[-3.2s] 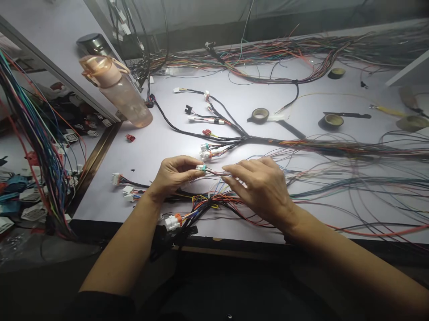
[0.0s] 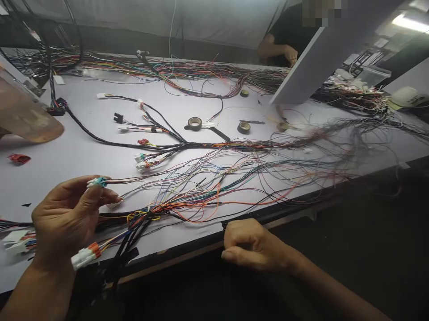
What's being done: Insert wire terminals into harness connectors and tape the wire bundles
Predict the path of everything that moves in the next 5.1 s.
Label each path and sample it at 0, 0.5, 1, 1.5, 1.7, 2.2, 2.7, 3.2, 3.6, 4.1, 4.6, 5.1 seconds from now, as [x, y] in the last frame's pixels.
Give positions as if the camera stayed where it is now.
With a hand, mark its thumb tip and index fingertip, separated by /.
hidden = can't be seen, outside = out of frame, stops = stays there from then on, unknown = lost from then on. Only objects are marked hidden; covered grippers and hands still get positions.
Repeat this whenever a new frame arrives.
white and teal connector on loose wires: [99, 182] [96, 182] [97, 182] [98, 189] [96, 187] [96, 186] [95, 184] [95, 185] [95, 188] [100, 188] [104, 190] [107, 191]
thin white wire: hidden hidden hidden hidden hidden hidden hidden hidden hidden [197, 128] [151, 172] [164, 193]
left hand: [109, 185]/[101, 178] [108, 185]/[98, 178] [106, 187]/[96, 179] [102, 194]/[101, 184] [99, 193]/[97, 183] unknown
right hand: [225, 258]/[237, 263] [237, 219]/[234, 221] [276, 193]/[273, 190] [216, 174]/[206, 166] [190, 184]/[182, 175] [215, 191]/[208, 183] [244, 183]/[237, 177] [200, 174]/[199, 174] [212, 168]/[212, 170] [203, 126]/[207, 121] [154, 170]/[158, 177] [142, 180]/[141, 185]

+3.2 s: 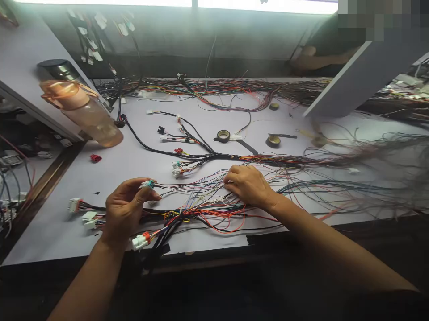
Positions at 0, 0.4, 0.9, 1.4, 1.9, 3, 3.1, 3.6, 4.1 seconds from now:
white and teal connector on loose wires: [148, 184] [149, 186] [153, 187] [155, 190] [158, 192] [162, 196] [161, 195] [162, 198] [165, 199]
thin white wire: hidden hidden [233, 143] [189, 177] [199, 197] stops
left hand: [151, 189]/[148, 182] [150, 189]/[149, 182] [151, 191]/[151, 183] [154, 192]/[154, 185] [158, 194]/[157, 186] [160, 198]/[162, 188] [160, 198]/[163, 188] [161, 199]/[164, 188] [164, 202]/[169, 189]
right hand: [227, 183]/[226, 183] [241, 179]/[241, 181] [238, 141]/[242, 136] [192, 176]/[193, 182] [180, 183]/[179, 188] [199, 171]/[197, 173] [198, 175]/[197, 177] [196, 176]/[195, 179] [196, 176]/[195, 180]

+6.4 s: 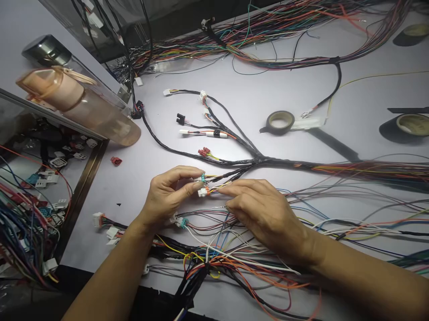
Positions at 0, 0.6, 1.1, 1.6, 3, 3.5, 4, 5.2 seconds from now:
white and teal connector on loose wires: [181, 222] [181, 222] [181, 222] [181, 222] [181, 222] [181, 222] [181, 222] [198, 215]
thin dark wire with metal terminal: [225, 208] [249, 165] [257, 159] [229, 189] [227, 193] [222, 191] [222, 191] [219, 208]
left hand: [201, 186]/[203, 174] [204, 183]/[204, 174] [204, 183]/[203, 174] [203, 188]/[204, 179] [204, 188]/[205, 178] [205, 188]/[205, 178] [180, 236]/[184, 215] [199, 223]/[204, 214]
right hand: [232, 207]/[229, 210] [251, 166]/[247, 170] [258, 156]/[256, 160] [240, 194]/[230, 195] [237, 196]/[230, 197] [235, 198]/[222, 191] [235, 200]/[223, 192] [232, 205]/[223, 202]

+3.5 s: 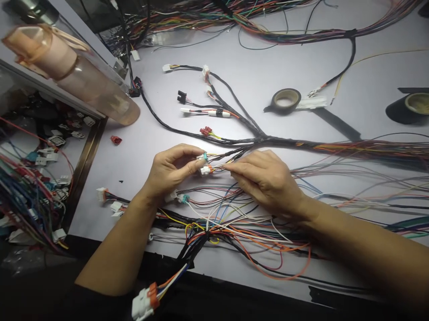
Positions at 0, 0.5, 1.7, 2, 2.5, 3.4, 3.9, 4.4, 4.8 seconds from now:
white and teal connector on loose wires: [183, 198] [183, 198] [198, 189] [196, 189] [196, 190] [194, 188] stops
thin dark wire with metal terminal: [222, 167] [222, 166] [219, 182] [216, 180] stops
left hand: [205, 164]/[206, 155] [181, 207]/[185, 188] [199, 197]/[204, 187] [198, 197]/[200, 187] [198, 197]/[201, 188] [195, 193]/[198, 183] [196, 194]/[199, 183] [195, 194]/[199, 183] [195, 194]/[199, 179]
right hand: [234, 173]/[222, 167] [234, 175]/[223, 168] [231, 178]/[223, 177] [230, 177]/[228, 180] stops

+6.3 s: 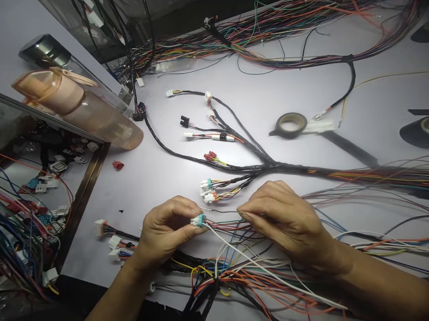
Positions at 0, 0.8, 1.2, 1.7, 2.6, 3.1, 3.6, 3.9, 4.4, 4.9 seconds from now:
white and teal connector on loose wires: [198, 220] [202, 224] [202, 225] [201, 225] [202, 218] [207, 217] hidden hidden hidden [204, 218]
white and teal connector on taped harness: [206, 185] [206, 185] [206, 185] [206, 185] [206, 185] [210, 194] [211, 199] [211, 200] [211, 199] [209, 194]
thin dark wire with metal terminal: [227, 211] [222, 224] [222, 223] [222, 224] [226, 208] [228, 207] hidden hidden hidden hidden
left hand: [201, 228]/[199, 218] [208, 234]/[203, 222] [207, 235]/[202, 223] [206, 234]/[202, 223] [199, 220]/[198, 214] [204, 222]/[207, 216] [204, 221]/[212, 212] [204, 221]/[212, 212] [205, 219]/[214, 212] [205, 224]/[204, 217]
right hand: [245, 212]/[242, 216] [245, 233]/[236, 234] [244, 230]/[235, 232] [244, 229]/[235, 231] [247, 205]/[243, 213] [246, 202]/[240, 207] [244, 208]/[237, 212] [244, 208]/[238, 213] [243, 209]/[239, 216] [261, 194]/[255, 196]

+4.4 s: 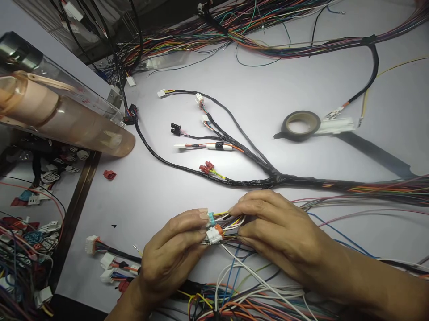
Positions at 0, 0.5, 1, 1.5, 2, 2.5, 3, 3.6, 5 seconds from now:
white and teal connector on loose wires: hidden [200, 242] [162, 267] [144, 257] [147, 248] [149, 255] [147, 257] [151, 265] [161, 271]
thin white wire: [258, 278] [258, 278] [412, 264] outside hidden hidden hidden hidden [238, 288]
left hand: [202, 241]/[212, 236] [202, 248]/[201, 243] [171, 288]/[163, 259] [159, 275]/[148, 247] [159, 261]/[147, 240] [161, 265]/[149, 247] [158, 271]/[149, 249] [162, 284]/[154, 255] [173, 289]/[161, 262]
right hand: [246, 234]/[242, 242] [268, 224]/[261, 225] outside unknown

